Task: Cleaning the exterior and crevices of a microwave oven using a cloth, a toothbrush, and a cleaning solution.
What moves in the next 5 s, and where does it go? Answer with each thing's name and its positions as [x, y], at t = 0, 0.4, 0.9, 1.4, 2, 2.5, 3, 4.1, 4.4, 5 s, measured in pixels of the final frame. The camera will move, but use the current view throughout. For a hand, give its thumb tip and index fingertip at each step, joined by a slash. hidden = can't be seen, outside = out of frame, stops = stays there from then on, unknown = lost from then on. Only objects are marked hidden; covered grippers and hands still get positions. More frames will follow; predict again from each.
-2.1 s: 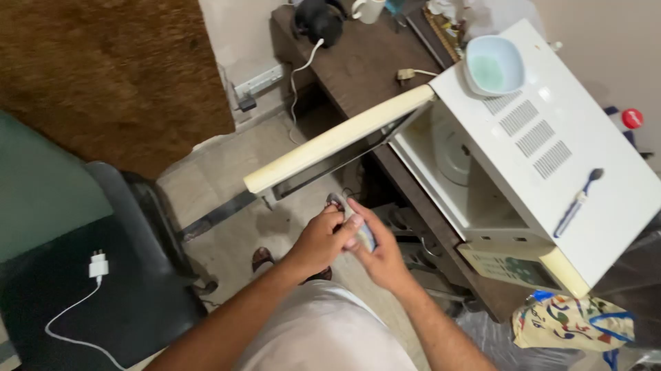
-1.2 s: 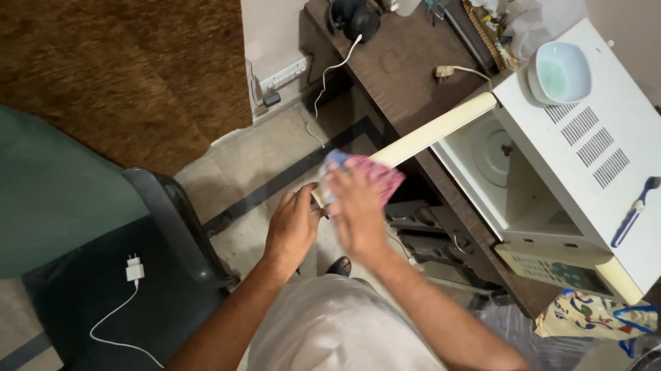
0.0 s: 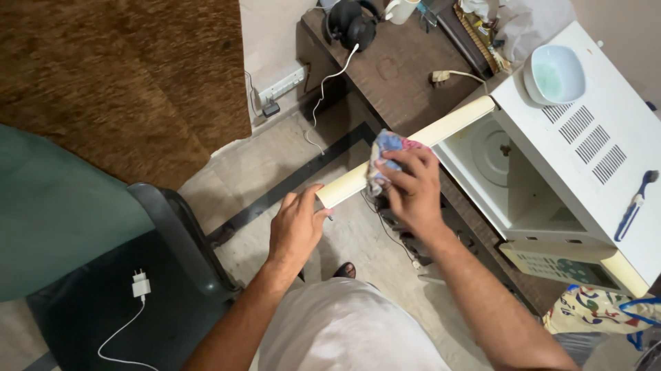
pink and blue patterned cloth: [398, 160] [344, 193] [449, 130] [471, 122] [428, 143] [397, 146] [412, 149] [338, 188] [380, 163] [435, 135]
left hand: [329, 212]/[320, 185] [315, 220]/[317, 188] [325, 213]/[317, 188] [333, 215]/[319, 192] [335, 213]/[321, 192] [330, 209]/[318, 185] [328, 216]/[300, 172] [316, 221]/[285, 166] [321, 216]/[283, 165] [324, 211]/[275, 168]
right hand: [386, 184]/[378, 166] [330, 217]/[319, 203] [438, 147]/[433, 130] [457, 129]/[453, 115] [421, 160]/[416, 139] [386, 146]/[387, 150] [400, 153]/[398, 147] [318, 207]/[318, 191] [361, 168]/[360, 157] [425, 146]/[423, 125]

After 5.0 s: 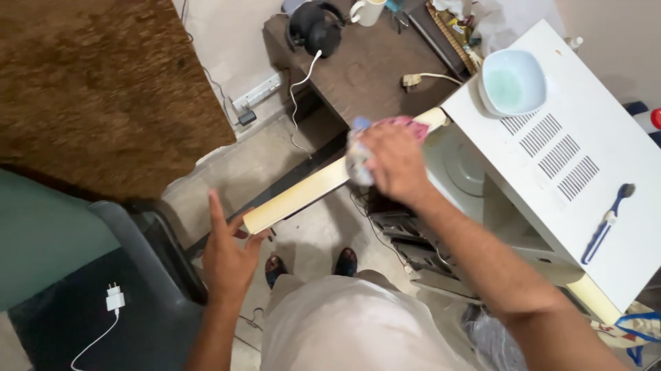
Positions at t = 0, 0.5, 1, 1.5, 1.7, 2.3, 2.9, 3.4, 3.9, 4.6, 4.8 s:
pink and blue patterned cloth: [384, 144] [332, 185] [523, 168] [537, 152] stops
blue and white toothbrush: [607, 224] [607, 224] [607, 224] [607, 224] [601, 230] [329, 213] [253, 220] [248, 220] [249, 225] [258, 223] [244, 230]
cream microwave door: [345, 171] [353, 173] [359, 192] [359, 192] [359, 192] [310, 171] [306, 162] [299, 169] stops
left hand: [268, 232]/[208, 192] [270, 232]/[215, 191] [277, 247]/[234, 222] [361, 251]/[369, 235] [353, 254]/[362, 240] [251, 229]/[240, 213] [250, 226]/[232, 208] [251, 226]/[234, 212] [250, 233]/[238, 212] [251, 228]/[231, 206] [251, 231]/[226, 206]
right hand: [365, 160]/[363, 137] [332, 205]/[323, 199] [564, 148]/[560, 150] [603, 208]/[612, 218] [587, 209]/[601, 217] [348, 202]/[344, 194] [282, 219]/[288, 210] [284, 215]/[291, 206] [284, 218]/[292, 210] [284, 219]/[297, 211] [273, 225]/[287, 217]

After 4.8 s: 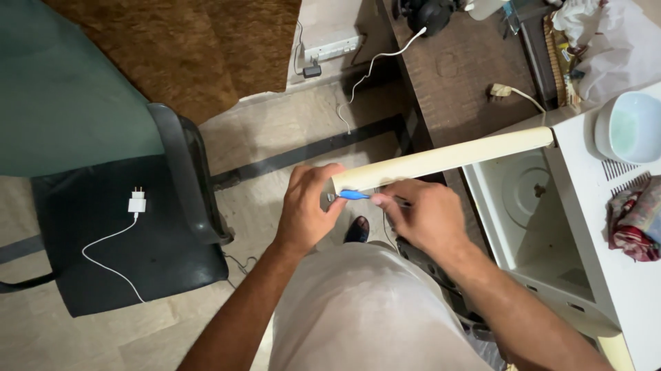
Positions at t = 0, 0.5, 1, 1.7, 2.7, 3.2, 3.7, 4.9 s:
blue and white toothbrush: [384, 199] [397, 192] [386, 192] [442, 185] [479, 187] [453, 190] [423, 197] [477, 183]
left hand: [345, 198]/[339, 167] [345, 191]/[334, 161] [339, 189]/[329, 155] [341, 186]/[326, 151] [346, 189]/[332, 149] [346, 187]/[331, 146] [341, 188]/[327, 146] [409, 174]/[402, 146]
right hand: [374, 199]/[386, 196] [383, 193]/[394, 190] [373, 192]/[386, 192] [411, 185]/[422, 187] [445, 181]/[445, 183] [423, 182]/[429, 180] [395, 190]/[404, 188] [447, 176]/[449, 176]

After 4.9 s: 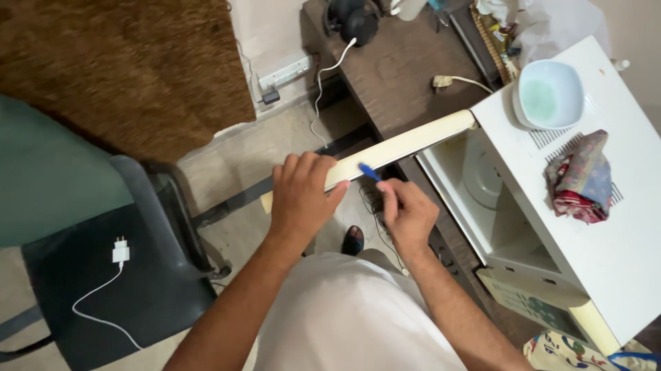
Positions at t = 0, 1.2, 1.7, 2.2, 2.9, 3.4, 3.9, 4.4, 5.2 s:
blue and white toothbrush: [388, 189] [455, 165] [467, 159] [457, 158] [450, 158] [440, 161] [393, 184] [398, 184] [388, 188]
cream microwave door: [370, 161] [382, 162] [379, 163] [376, 162] [376, 159] [381, 156] [376, 156] [365, 163] [356, 165]
left hand: [347, 187]/[334, 162] [357, 186]/[345, 168] [355, 185]/[345, 167] [352, 183]/[341, 167] [352, 182]/[341, 163] [351, 179]/[344, 161] [337, 172]/[336, 155] [291, 185]/[297, 165] [287, 191]/[290, 168]
right hand: [386, 182]/[389, 182] [454, 158]/[453, 160] [465, 153]/[464, 153] [460, 152]/[460, 153] [455, 152]/[449, 158] [438, 157]/[431, 167] [394, 177]/[391, 182] [392, 181]/[386, 191] [383, 183]/[377, 196]

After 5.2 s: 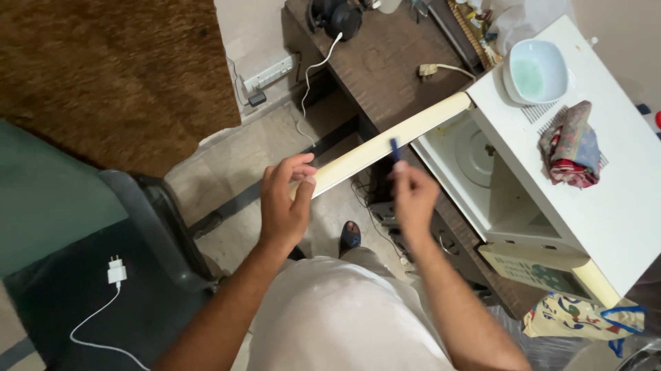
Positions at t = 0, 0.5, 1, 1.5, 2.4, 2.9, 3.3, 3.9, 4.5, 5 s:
blue and white toothbrush: [401, 171] [353, 197] [361, 192] [400, 174] [393, 163] [394, 166] [404, 161] [415, 160] [391, 174] [376, 177]
cream microwave door: [376, 148] [368, 148] [365, 149] [361, 146] [375, 148] [378, 149] [377, 148] [386, 145] [380, 149] [367, 148]
left hand: [311, 179]/[311, 157] [303, 179]/[301, 155] [284, 175]/[290, 149] [290, 177]/[288, 150] [302, 169]/[292, 145] [304, 168]/[291, 143] [305, 167]/[291, 141] [307, 169]/[293, 142] [293, 170]/[281, 143] [274, 172]/[272, 140]
right hand: [396, 167]/[390, 180] [355, 187]/[354, 197] [358, 187]/[355, 196] [390, 175]/[394, 169] [383, 170]/[386, 159] [381, 174]/[390, 168] [387, 169]/[396, 161] [400, 165]/[409, 157] [374, 175]/[386, 171] [357, 180]/[373, 178]

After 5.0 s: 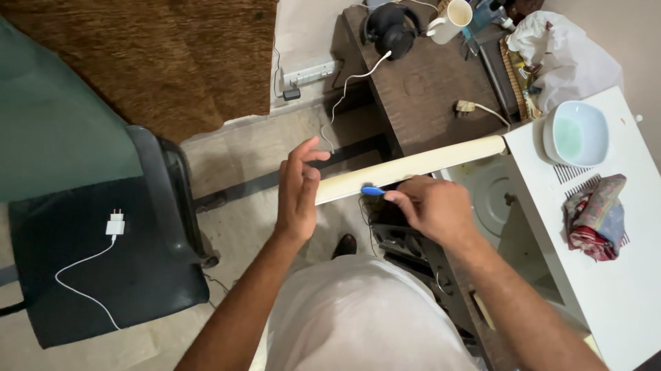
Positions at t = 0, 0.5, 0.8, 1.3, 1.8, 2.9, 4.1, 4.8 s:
blue and white toothbrush: [403, 197] [372, 225] [367, 218] [380, 210] [376, 209] [387, 193] [377, 194] [398, 193]
cream microwave door: [406, 168] [398, 168] [398, 165] [396, 165] [395, 165] [390, 164] [393, 167] [397, 171]
left hand: [313, 171]/[314, 139] [310, 173]/[313, 142] [310, 173]/[312, 142] [313, 172]/[313, 141] [312, 172]/[312, 141] [308, 171]/[307, 141] [303, 172]/[299, 140] [307, 173]/[299, 141]
right hand: [384, 196]/[398, 197] [358, 219]/[366, 220] [354, 215]/[362, 216] [366, 207]/[378, 208] [359, 206]/[373, 206] [368, 196]/[381, 193] [361, 198]/[376, 193] [374, 197]/[392, 192]

